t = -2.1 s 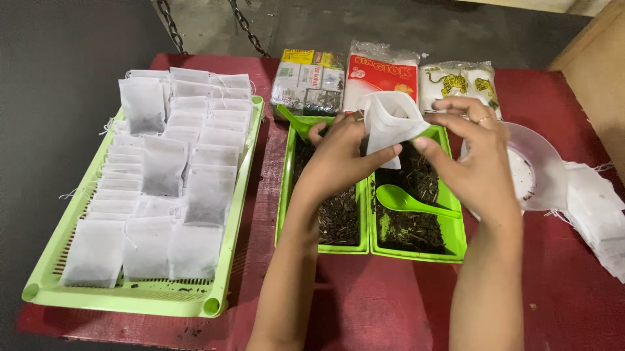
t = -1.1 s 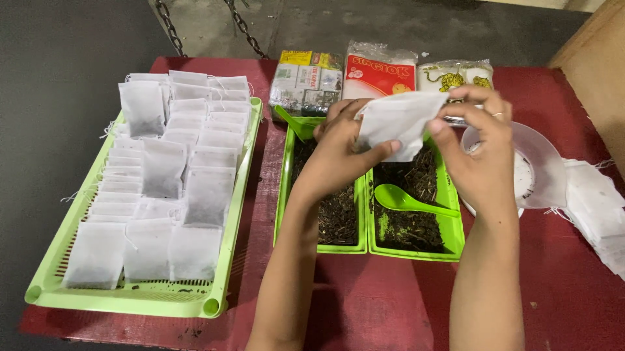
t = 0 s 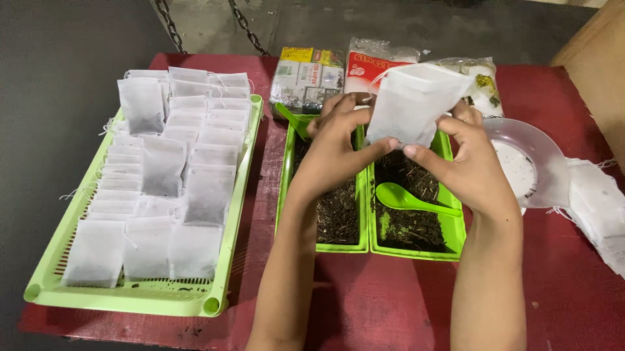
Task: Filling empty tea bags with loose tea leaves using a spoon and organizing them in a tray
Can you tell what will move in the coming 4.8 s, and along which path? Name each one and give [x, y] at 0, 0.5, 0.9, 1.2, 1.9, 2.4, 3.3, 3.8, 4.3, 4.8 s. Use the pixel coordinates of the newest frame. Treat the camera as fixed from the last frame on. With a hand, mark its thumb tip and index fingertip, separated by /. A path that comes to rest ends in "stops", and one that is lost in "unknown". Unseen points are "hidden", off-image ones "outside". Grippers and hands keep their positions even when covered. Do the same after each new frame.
white filter tea bag: [412, 105] [419, 112] [420, 115] [410, 123] [413, 120] [411, 129] [394, 127] [387, 131] [388, 120] [471, 123]
left hand: [395, 142]/[394, 126] [394, 150]/[385, 150] [400, 152]/[391, 142] [392, 138]/[391, 134] [404, 137]/[399, 132] [390, 144]/[386, 131] [387, 141]/[376, 127] [371, 145]/[363, 136] [357, 132]/[350, 130] [440, 125]/[431, 121]
right hand: [407, 145]/[406, 129] [404, 154]/[413, 139] [408, 143]/[408, 133] [420, 130]/[420, 139] [420, 128]/[416, 114] [419, 137]/[413, 127] [392, 145]/[398, 127] [394, 149]/[402, 134] [406, 132]/[408, 129] [492, 135]/[502, 136]

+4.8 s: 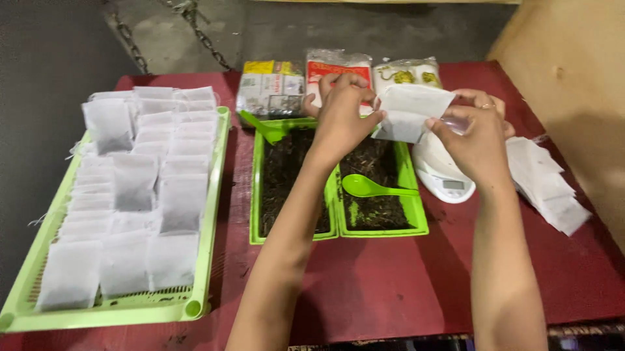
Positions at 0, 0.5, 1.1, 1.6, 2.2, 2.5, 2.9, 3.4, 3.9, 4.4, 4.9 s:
white filter tea bag: [410, 112] [482, 123] [467, 129] [462, 123] [463, 123] [463, 123] [463, 123] [464, 124] [466, 118] [413, 105] [265, 107]
left hand: [383, 116]/[375, 113] [453, 119]/[454, 114] [440, 122]/[442, 125] [435, 113]/[432, 111] [427, 115]/[426, 116] [433, 112]/[434, 111] [442, 108]/[433, 101] [448, 106]/[448, 102] [444, 108]/[444, 105] [389, 94]/[387, 89] [245, 97]/[240, 94]
right hand: [428, 121]/[437, 121] [504, 131]/[508, 131] [486, 137]/[489, 136] [498, 135]/[496, 129] [512, 141]/[510, 135] [507, 134]/[506, 126] [492, 116]/[492, 112] [492, 118]/[493, 112] [495, 120]/[499, 113] [441, 99]/[441, 99] [291, 99]/[292, 93]

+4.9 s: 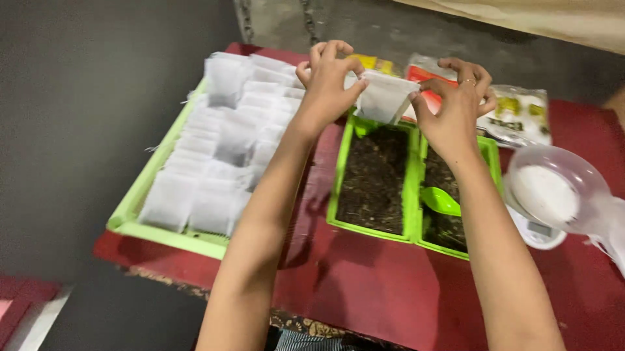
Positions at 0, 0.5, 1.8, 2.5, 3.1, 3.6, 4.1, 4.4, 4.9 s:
white filter tea bag: [385, 98] [253, 82] hidden [243, 82] stops
white filter tea bag: hidden hidden hidden hidden hidden outside outside outside [598, 138]
left hand: [366, 84]/[363, 80] [234, 66]/[234, 66] [228, 70]/[234, 73] [444, 116]/[445, 119] outside outside outside outside [595, 146]/[581, 144]
right hand: [414, 96]/[415, 91] [278, 75]/[276, 74] [269, 79]/[267, 83] [472, 127]/[466, 126] outside outside outside outside [619, 164]/[618, 164]

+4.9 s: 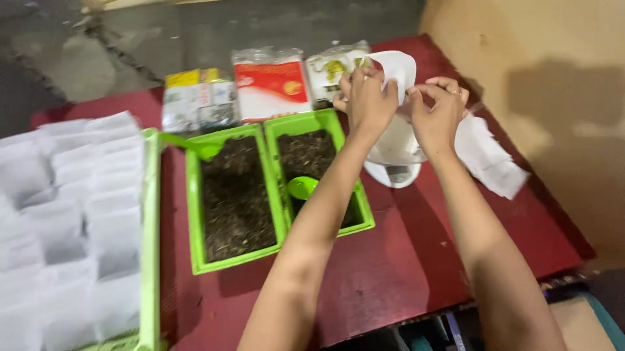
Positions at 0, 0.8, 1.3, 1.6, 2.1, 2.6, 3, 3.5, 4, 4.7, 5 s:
white filter tea bag: [394, 74] [266, 120] [263, 157] [264, 151] [270, 146] [258, 143] [254, 147] [250, 149] [257, 139] [259, 140] [256, 145]
left hand: [392, 83]/[385, 84] [251, 139]/[243, 136] [246, 142]/[244, 142] [249, 154]/[236, 145] [251, 153]/[228, 132] [242, 149]/[240, 141] [244, 148]/[236, 148] [238, 146]/[234, 145] [239, 152]/[228, 133] [248, 148]/[239, 143] [240, 144]/[234, 142]
right hand: [413, 92]/[413, 92] [275, 105]/[272, 109] [271, 145]/[264, 134] [268, 141]/[269, 133] [262, 138]/[266, 132] [271, 105]/[257, 110] [262, 145]/[252, 134] [258, 159]/[242, 133] [270, 134]/[266, 125] [267, 140]/[263, 133] [266, 135]/[263, 131]

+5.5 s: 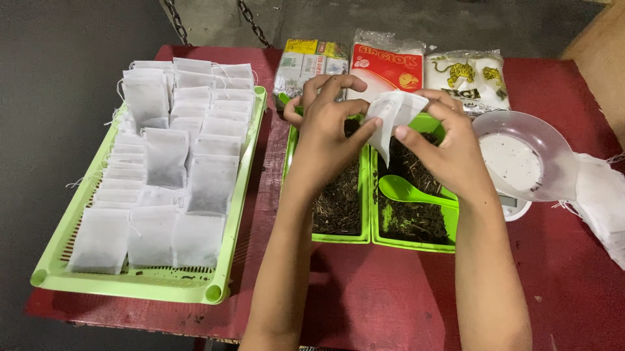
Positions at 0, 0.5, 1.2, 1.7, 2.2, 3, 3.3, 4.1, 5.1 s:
white filter tea bag: [393, 119] [402, 106] [396, 109] [405, 111] [407, 118] [389, 126] [385, 130] [378, 135] [373, 119]
green plastic spoon: [411, 193] [411, 193] [411, 193] [411, 193] [411, 193] [411, 193] [411, 193] [411, 193] [419, 177]
left hand: [378, 122]/[368, 125] [375, 124]/[374, 122] [384, 127]/[376, 112] [393, 120]/[389, 114] [380, 141]/[376, 136] [382, 144]/[382, 119] [374, 155]/[363, 124] [374, 152]/[372, 123] [375, 138]/[374, 110]
right hand: [397, 124]/[400, 106] [402, 122]/[408, 98] [403, 124]/[405, 115] [395, 135]/[394, 114] [400, 134]/[402, 108] [398, 141]/[396, 122] [406, 131]/[405, 119] [438, 187]/[433, 171] [441, 167]/[449, 174]

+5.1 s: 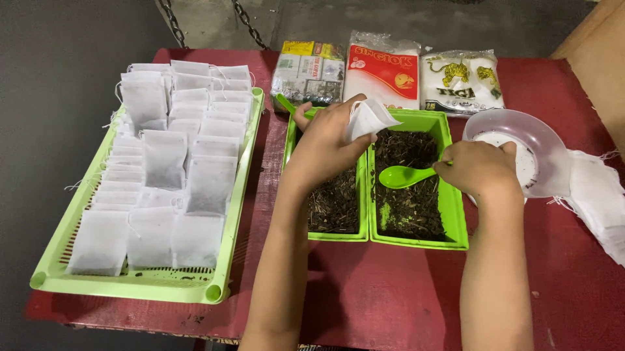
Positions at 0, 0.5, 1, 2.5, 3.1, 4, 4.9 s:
white filter tea bag: [369, 119] [367, 130] [363, 127] [367, 130] [363, 134] [382, 150] [387, 134]
green plastic spoon: [415, 175] [401, 169] [421, 127] [427, 170] [452, 147] [449, 132] [458, 115]
left hand: [372, 138]/[370, 111] [359, 139]/[366, 132] [342, 137]/[357, 131] [349, 145]/[368, 127] [342, 151]/[356, 138] [377, 168]/[378, 163] [396, 150]/[391, 121]
right hand: [437, 166]/[445, 173] [408, 158]/[406, 151] [431, 125]/[436, 121] [432, 156]/[436, 153] [480, 129]/[474, 125] [479, 116]/[472, 116] [488, 115]/[484, 107]

